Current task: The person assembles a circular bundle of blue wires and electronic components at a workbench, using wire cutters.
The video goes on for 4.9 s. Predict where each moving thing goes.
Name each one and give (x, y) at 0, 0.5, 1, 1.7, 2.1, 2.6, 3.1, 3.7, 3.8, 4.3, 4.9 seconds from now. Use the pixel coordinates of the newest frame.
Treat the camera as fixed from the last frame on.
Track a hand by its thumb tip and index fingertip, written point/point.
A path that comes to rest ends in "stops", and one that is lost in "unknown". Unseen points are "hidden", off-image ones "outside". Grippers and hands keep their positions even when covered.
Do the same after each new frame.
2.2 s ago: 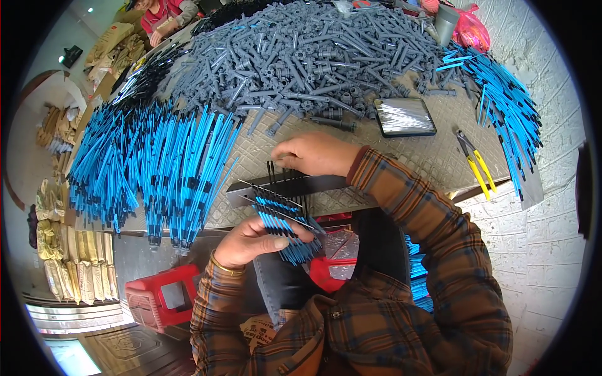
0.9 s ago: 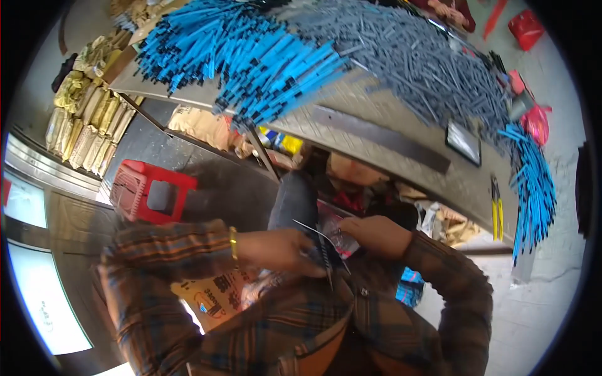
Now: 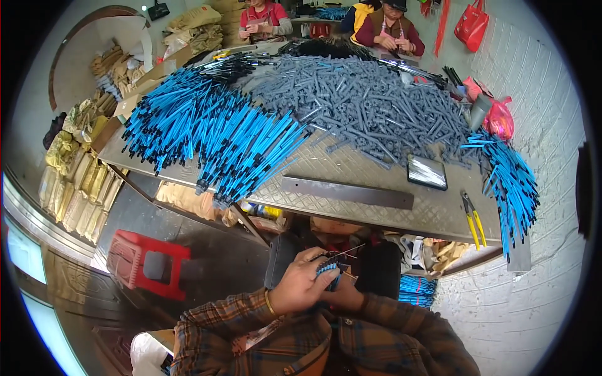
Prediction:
bundle of blue ribs threaded on a wire: (329, 275) (315, 255) (308, 256) (316, 260) (320, 260) (317, 262) (309, 259) (305, 255) stops
gray plastic tubular hub: hidden hidden hidden hidden (373, 144) (352, 154) (286, 215) (280, 219) stops
left hand: (335, 276)/(332, 270) (321, 250)/(319, 239) (290, 239)/(287, 230) (298, 192)/(300, 183) (368, 152)/(370, 147) (348, 156)/(351, 147) (276, 205)/(288, 202) (271, 213)/(283, 209) (270, 212)/(282, 208) (268, 210)/(280, 206) (273, 215)/(286, 210)
right hand: (310, 297)/(308, 282) (300, 267)/(306, 252) (297, 261)/(296, 259) (306, 260)/(302, 261) (312, 259)/(307, 260) (308, 265)/(303, 262) (299, 261)/(294, 261) (295, 259)/(294, 258) stops

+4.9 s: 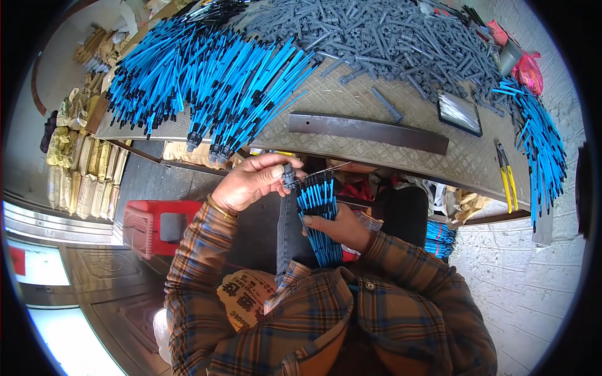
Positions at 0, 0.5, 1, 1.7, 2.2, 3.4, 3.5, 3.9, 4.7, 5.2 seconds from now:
bundle of blue ribs threaded on a wire: (319, 214) (317, 223) (319, 218) (319, 220) (317, 221) (316, 218) (315, 220) (313, 224) (314, 231) (314, 225)
gray plastic tubular hub: (288, 176) (287, 178) (288, 177) (287, 176) (284, 180) (287, 183) (287, 183) (287, 187) (291, 194) (289, 188)
left hand: (281, 169)/(297, 161) (293, 193)/(294, 172) (292, 192)/(291, 169) (290, 193)/(293, 165) (291, 199)/(294, 172) (288, 201)/(290, 171) (291, 203)/(293, 174) (292, 204)/(294, 175) (291, 204)/(294, 182) (296, 205)/(293, 180)

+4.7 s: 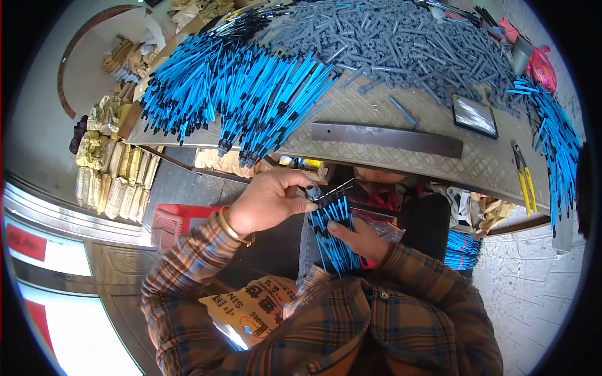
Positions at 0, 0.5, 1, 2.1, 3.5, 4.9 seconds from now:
bundle of blue ribs threaded on a wire: (333, 228) (333, 223) (340, 223) (368, 223) (362, 224) (347, 230)
gray plastic tubular hub: (311, 192) (310, 186) (315, 188) (349, 184) (340, 189) (322, 199)
left hand: (311, 202)/(314, 181) (316, 202)/(314, 179) (318, 202)/(326, 178) (353, 202)/(362, 185) (353, 196)/(351, 190) (343, 199)/(338, 197)
right hand: (329, 226)/(323, 233) (327, 221)/(327, 221) (340, 215)/(334, 211) (363, 216)/(356, 219) (357, 223)/(357, 193) (351, 228)/(352, 218)

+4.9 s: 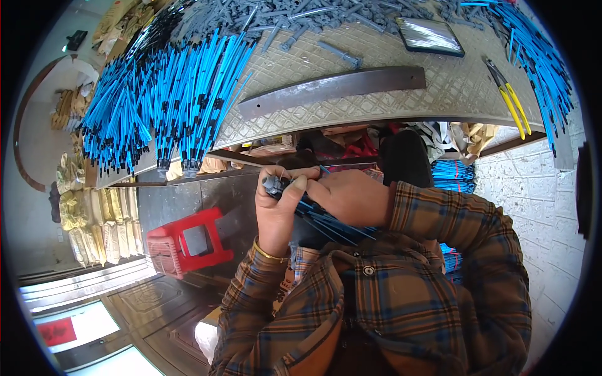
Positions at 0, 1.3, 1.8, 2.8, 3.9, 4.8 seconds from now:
bundle of blue ribs threaded on a wire: (315, 209) (319, 195) (322, 198) (332, 192) (336, 198) (341, 217)
gray plastic tubular hub: (274, 185) (310, 188) (312, 192) (319, 179) (326, 181) (334, 208)
yellow-handled wire cutters: (507, 93) (507, 93) (507, 93) (507, 93) (379, 155) (394, 229)
left hand: (297, 178)/(292, 176) (333, 181)/(319, 179) (337, 191)/(321, 185) (341, 177)/(328, 170) (350, 180)/(338, 176) (354, 227)/(350, 200)
right hand: (321, 203)/(318, 193) (335, 185)/(327, 174) (331, 177)/(331, 174) (341, 181)/(340, 174) (413, 157)/(399, 143) (412, 238)/(390, 247)

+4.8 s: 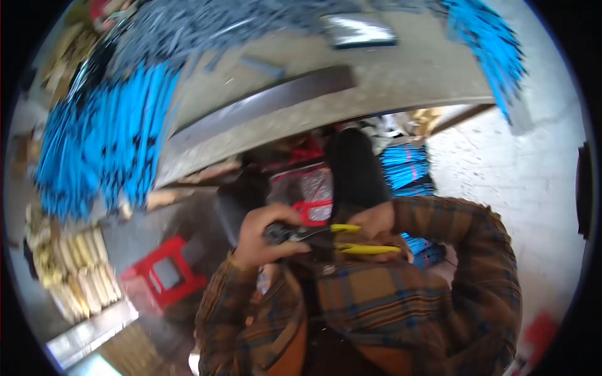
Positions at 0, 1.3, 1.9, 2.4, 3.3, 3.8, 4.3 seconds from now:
bundle of blue ribs threaded on a wire: (284, 239) (269, 227) (272, 230) (272, 233) (277, 220) (252, 236) (245, 234)
gray plastic tubular hub: (276, 232) (263, 223) (267, 224) (267, 227) (264, 208) (215, 219) (208, 225)
yellow-handled wire cutters: (339, 239) (318, 224) (322, 222) (322, 219) (317, 194) (281, 199) (277, 205)
left hand: (299, 246)/(288, 221) (292, 241)/(278, 212) (300, 244)/(292, 207) (299, 243)/(298, 215) (294, 210)/(291, 191) (196, 231)/(228, 171) (255, 228)/(241, 209)
right hand: (360, 243)/(342, 254) (351, 233)/(328, 231) (344, 226)/(340, 232) (348, 221)/(348, 228) (336, 210)/(342, 192) (290, 217)/(286, 203) (290, 221)/(283, 207)

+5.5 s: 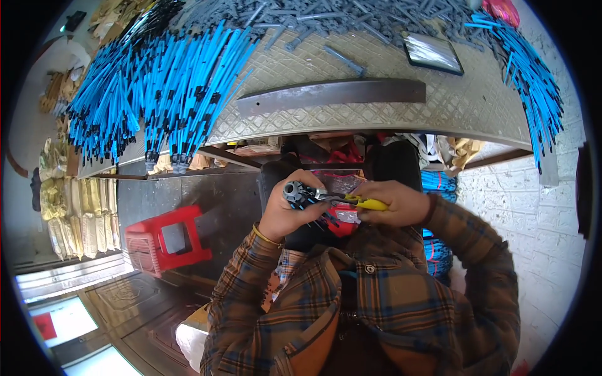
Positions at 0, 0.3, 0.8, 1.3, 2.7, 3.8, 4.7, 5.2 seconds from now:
bundle of blue ribs threaded on a wire: (312, 205) (313, 210) (305, 201) (315, 204) (326, 201) (332, 203) (326, 206) (326, 207)
gray plastic tubular hub: (293, 192) (299, 196) (290, 193) (307, 195) (316, 189) (324, 191) (318, 188) (315, 188)
yellow-handled wire cutters: (356, 201) (357, 202) (346, 208) (357, 228) (370, 212) (375, 222) (378, 210) (372, 214)
left hand: (325, 207)/(319, 191) (326, 214)/(320, 197) (321, 216)/(317, 194) (331, 227)/(334, 201) (339, 219)/(345, 188) (340, 227)/(346, 187) (343, 221)/(347, 192) (342, 217)/(343, 195)
right hand: (366, 224)/(355, 210) (368, 223)/(359, 205) (353, 224)/(348, 215) (387, 238)/(352, 236) (394, 239)/(370, 207) (402, 234)/(382, 237) (400, 219)/(396, 228) (389, 225)/(379, 223)

